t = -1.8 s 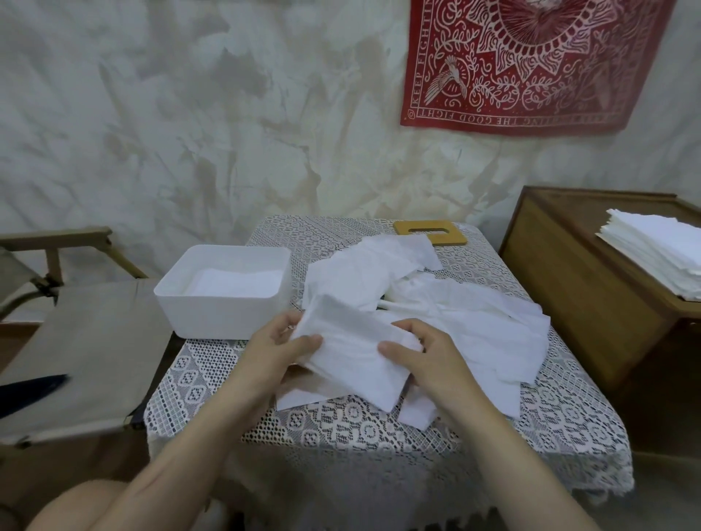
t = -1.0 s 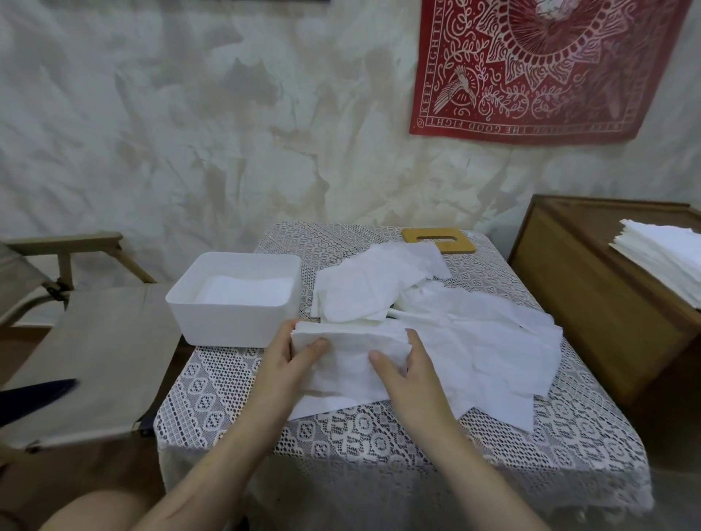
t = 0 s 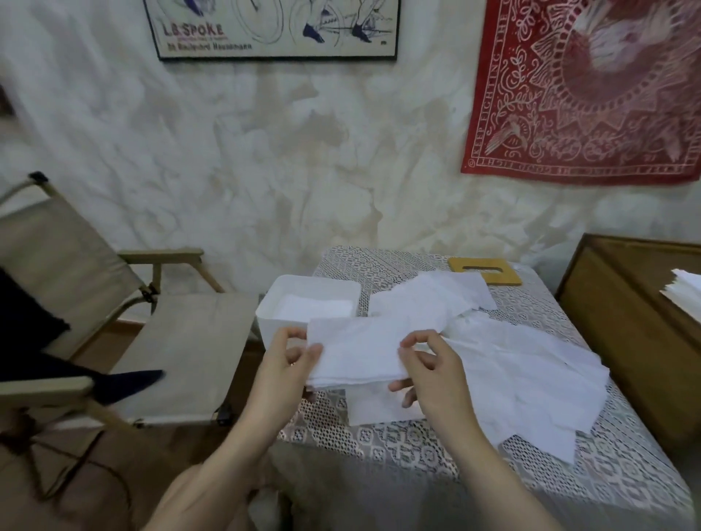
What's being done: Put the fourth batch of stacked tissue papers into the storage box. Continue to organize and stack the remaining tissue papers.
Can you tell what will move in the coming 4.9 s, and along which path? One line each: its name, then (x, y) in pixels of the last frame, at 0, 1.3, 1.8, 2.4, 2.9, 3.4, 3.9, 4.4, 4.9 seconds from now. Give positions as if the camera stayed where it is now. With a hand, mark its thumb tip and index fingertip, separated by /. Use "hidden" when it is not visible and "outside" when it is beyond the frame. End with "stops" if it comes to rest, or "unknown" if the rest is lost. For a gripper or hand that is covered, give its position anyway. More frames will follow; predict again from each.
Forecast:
stack of white tissues: (357, 350) (312, 306) (324, 310) (316, 308) stops
bunch of white tissues: (407, 305) (407, 305) (407, 305) (407, 305) (407, 305) (403, 315) (415, 360) (413, 361) (427, 368)
left hand: (317, 345)/(313, 340) (280, 300)/(288, 289) (303, 298)/(305, 292) (402, 367)/(405, 346) (404, 366)/(401, 349) (396, 359)/(398, 350) (383, 349)/(388, 354) (397, 362)/(392, 336) (403, 356)/(391, 332)
right hand: (403, 348)/(403, 347) (339, 309)/(336, 303) (351, 303)/(341, 303) (419, 383)/(417, 367) (414, 362)/(419, 353) (426, 331)/(420, 327) (434, 393)/(436, 388) (435, 356)/(438, 354) (443, 355)/(437, 361)

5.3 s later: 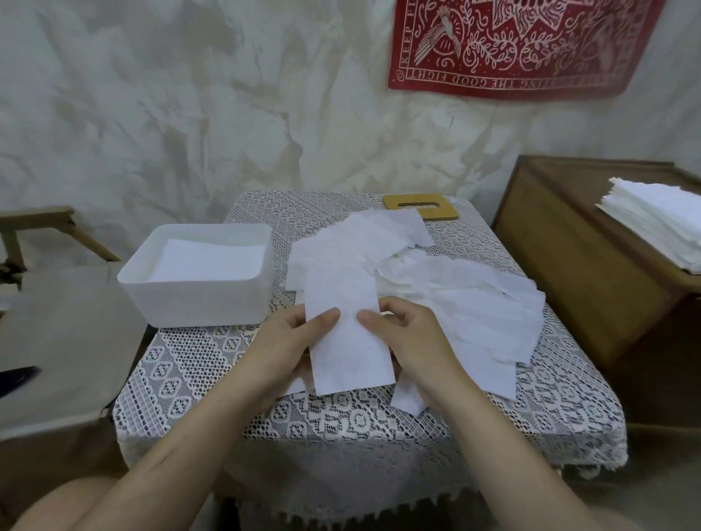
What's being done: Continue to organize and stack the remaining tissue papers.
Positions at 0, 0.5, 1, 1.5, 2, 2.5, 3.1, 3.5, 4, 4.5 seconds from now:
bunch of white tissues: (346, 331) (294, 329) (288, 325) (304, 324) (314, 320) (315, 323) (333, 325) (350, 330) (356, 327) (359, 320)
white tissue sheet: hidden (368, 323) (369, 318) (394, 330) (399, 318) (391, 325) (417, 310) (382, 317) (360, 322) (367, 316)
left hand: (335, 311)/(343, 317) (294, 307)/(298, 315) (288, 304)/(292, 315) (304, 301)/(307, 310) (313, 298)/(320, 303) (313, 301)/(318, 304) (323, 300)/(334, 299) (334, 287)/(351, 298) (336, 298)/(352, 313) (336, 304)/(353, 313)
right hand: (361, 312)/(357, 315) (375, 299)/(373, 295) (368, 309)/(384, 308) (412, 323)/(424, 329) (431, 309)/(438, 321) (397, 313)/(431, 319) (435, 308)/(426, 290) (398, 311)/(390, 296) (376, 309)/(372, 299) (374, 307)/(370, 307)

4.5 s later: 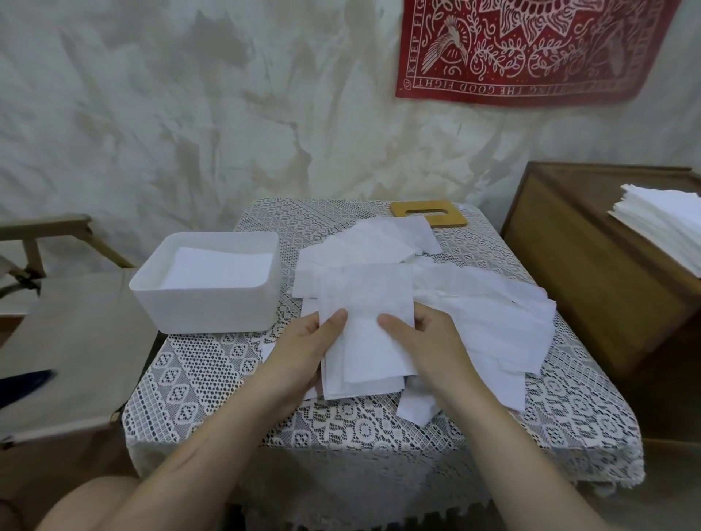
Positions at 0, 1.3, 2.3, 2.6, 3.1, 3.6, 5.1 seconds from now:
bunch of white tissues: (365, 328) (355, 330) (349, 331) (346, 332) (339, 331) (321, 326) (313, 309)
white tissue sheet: (372, 324) (355, 330) (349, 332) (346, 333) (339, 332) (321, 326) (313, 309)
white tissue sheet: (418, 403) (418, 403) (425, 400) (429, 395) (425, 340) (408, 313) (401, 324)
left hand: (342, 312)/(359, 321) (335, 311)/(350, 311) (339, 319)/(343, 319) (336, 317)/(341, 322) (328, 319)/(332, 319) (312, 312)/(321, 312) (303, 302)/(310, 292)
right hand: (380, 315)/(376, 315) (381, 312)/(377, 324) (413, 405)/(407, 387) (435, 407)/(422, 392) (418, 338)/(421, 343) (407, 292)/(411, 297) (423, 279)/(416, 279)

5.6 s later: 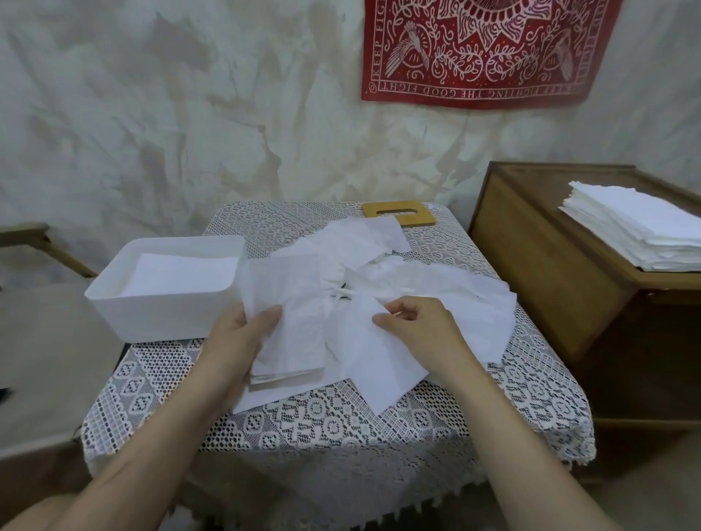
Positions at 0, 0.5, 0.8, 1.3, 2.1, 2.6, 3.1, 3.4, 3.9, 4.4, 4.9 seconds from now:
bunch of white tissues: (286, 316) (290, 318) (292, 321) (304, 320) (323, 331) (322, 333) (324, 334) (315, 330) (315, 333) (313, 332) (318, 334)
white tissue sheet: (286, 316) (290, 318) (292, 321) (304, 320) hidden hidden hidden hidden hidden hidden hidden
white tissue sheet: (378, 350) (371, 344) (368, 334) (363, 305) (327, 329) (325, 333) (327, 334) (317, 328) (319, 332) stops
left hand: (277, 307)/(285, 306) (281, 309)/(290, 309) (283, 310)/(291, 307) (295, 312)/(301, 309) (305, 306)/(320, 310) (309, 307)/(322, 313) (320, 327)/(318, 316) (312, 318)/(310, 312) (306, 311)/(312, 314) (303, 311)/(311, 310) (314, 315)/(317, 311)
right hand: (372, 312)/(377, 318) (368, 319)/(370, 325) (381, 317)/(379, 323) (380, 284)/(370, 290) (344, 303)/(345, 312) (343, 300)/(344, 312) (342, 297)/(343, 309) (333, 323)/(335, 330) (332, 323)/(343, 340) (331, 318)/(336, 329) (337, 314)/(335, 321)

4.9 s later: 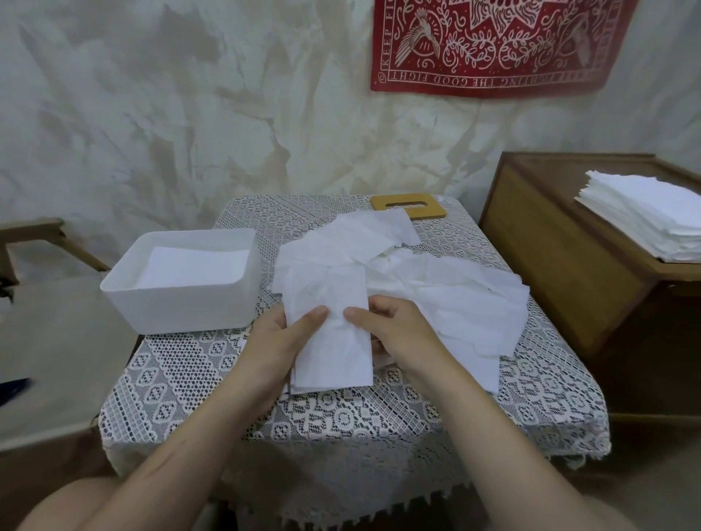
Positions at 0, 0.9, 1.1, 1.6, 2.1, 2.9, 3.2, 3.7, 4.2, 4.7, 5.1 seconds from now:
bunch of white tissues: (329, 326) (314, 319) (315, 319) (311, 320) (305, 316) (297, 318) (292, 314) (301, 317) (308, 319) stops
white tissue sheet: hidden (389, 313) (385, 311) (382, 309) (385, 285) (395, 329) (400, 339) (403, 314) (417, 324) (434, 321) (425, 325)
left hand: (324, 307)/(327, 303) (304, 300)/(308, 289) (305, 301)/(309, 292) (300, 305)/(306, 298) (294, 300)/(302, 294) (286, 302)/(294, 297) (282, 298)/(288, 286) (291, 302)/(299, 298) (300, 302)/(307, 297) stops
right hand: (347, 306)/(345, 314) (410, 294)/(413, 275) (396, 291)/(399, 285) (386, 281)/(386, 269) (390, 250)/(391, 256) (394, 300)/(398, 297) (397, 308)/(407, 305) (424, 284)/(422, 288) (444, 290)/(450, 301) (461, 286)/(459, 299) (432, 281)/(438, 296)

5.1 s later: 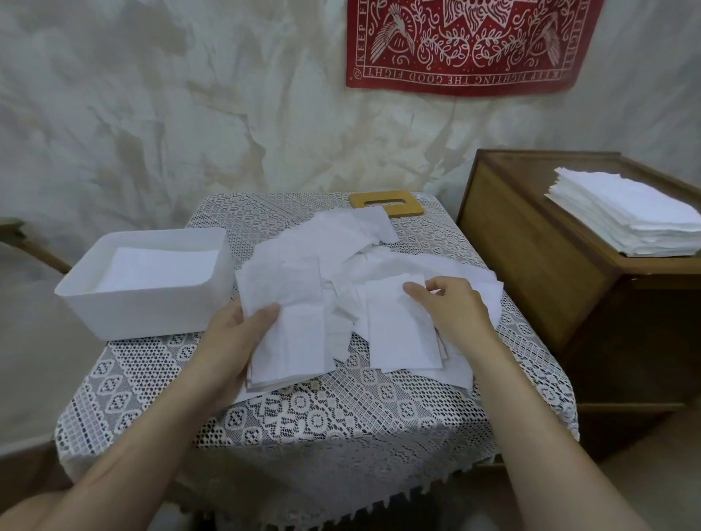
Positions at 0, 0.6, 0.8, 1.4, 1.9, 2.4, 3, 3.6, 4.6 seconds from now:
bunch of white tissues: (285, 321) (285, 322) (286, 322) (295, 320) (287, 323) (283, 318) (312, 329) (310, 331) (304, 329)
white tissue sheet: (401, 323) (401, 319) (406, 314) (384, 318) (369, 334) (372, 312) (317, 328) (312, 330) (304, 329)
left hand: (276, 305)/(282, 298) (276, 307)/(282, 302) (277, 306)/(282, 302) (279, 304)/(287, 298) (273, 304)/(280, 298) (268, 299)/(277, 293) (289, 305)/(302, 302) (297, 311)/(303, 303) (301, 307)/(302, 300)
right hand: (408, 279)/(414, 293) (400, 283)/(408, 298) (406, 286)/(429, 303) (388, 290)/(382, 290) (374, 303)/(383, 302) (383, 287)/(379, 288) (336, 300)/(328, 303) (331, 294)/(339, 305) (323, 305)/(320, 306)

